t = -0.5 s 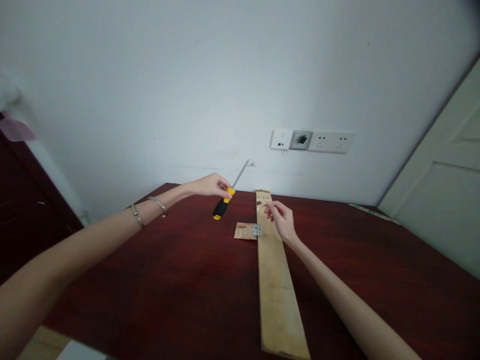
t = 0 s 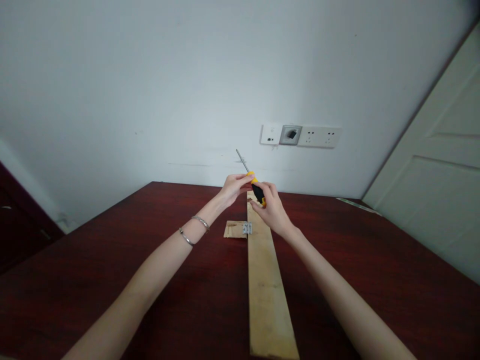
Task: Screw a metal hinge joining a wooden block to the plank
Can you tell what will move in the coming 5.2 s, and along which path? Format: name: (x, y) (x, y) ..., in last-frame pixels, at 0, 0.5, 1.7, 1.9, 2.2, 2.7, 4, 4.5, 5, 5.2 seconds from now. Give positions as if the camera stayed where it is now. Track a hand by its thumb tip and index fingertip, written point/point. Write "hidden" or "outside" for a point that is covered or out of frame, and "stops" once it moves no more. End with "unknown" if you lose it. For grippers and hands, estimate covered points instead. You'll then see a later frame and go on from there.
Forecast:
left hand: (255, 177)/(254, 180) (253, 176)/(257, 185) (237, 244)/(238, 220) (237, 244)/(239, 219) (238, 244)/(239, 223) stops
right hand: (253, 201)/(253, 184) (262, 191)/(266, 178) (258, 180)/(267, 161) (254, 184)/(261, 165) (253, 185)/(259, 167) (251, 188)/(257, 169) (249, 189)/(254, 170) (250, 188)/(255, 168) stops

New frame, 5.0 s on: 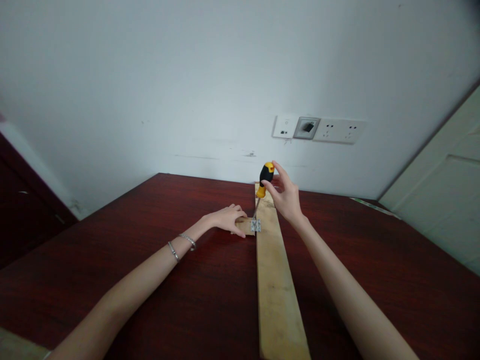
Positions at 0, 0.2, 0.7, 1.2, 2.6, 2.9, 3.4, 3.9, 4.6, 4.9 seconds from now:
right hand: (264, 183)/(271, 162) (264, 183)/(273, 161) (265, 183)/(272, 161) (263, 184)/(269, 163) (262, 185)/(268, 164) (261, 185)/(268, 165) (261, 182)/(265, 164) (259, 182)/(261, 160) (262, 184)/(263, 164) (264, 184)/(263, 166)

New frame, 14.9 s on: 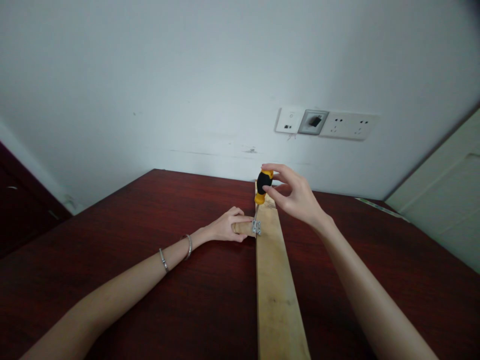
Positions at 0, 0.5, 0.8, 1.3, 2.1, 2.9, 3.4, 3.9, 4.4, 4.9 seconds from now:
yellow and black screwdriver: (262, 193) (264, 194) (264, 195) (266, 191) (275, 194) (269, 197) (268, 198) stops
right hand: (265, 189)/(261, 171) (262, 188)/(263, 172) (263, 188)/(263, 171) (268, 183)/(269, 164) (280, 183)/(291, 161) (271, 189)/(280, 168) (270, 190)/(277, 171) (267, 191)/(274, 171) (265, 193)/(270, 172) (270, 191)/(267, 170)

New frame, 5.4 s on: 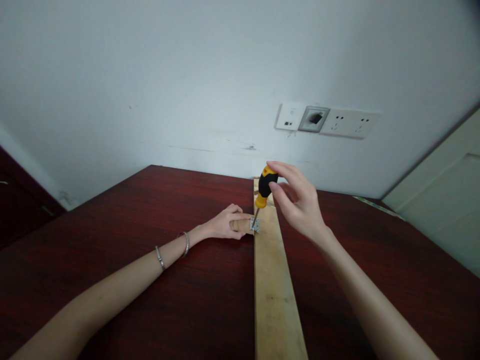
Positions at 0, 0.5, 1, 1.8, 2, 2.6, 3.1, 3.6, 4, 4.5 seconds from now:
right hand: (271, 187)/(265, 167) (266, 189)/(264, 175) (266, 190)/(264, 169) (267, 192)/(264, 165) (263, 193)/(263, 166) (261, 197)/(264, 177) (262, 197)/(260, 171) (261, 196)/(262, 170) (261, 196)/(263, 169) (265, 192)/(269, 165)

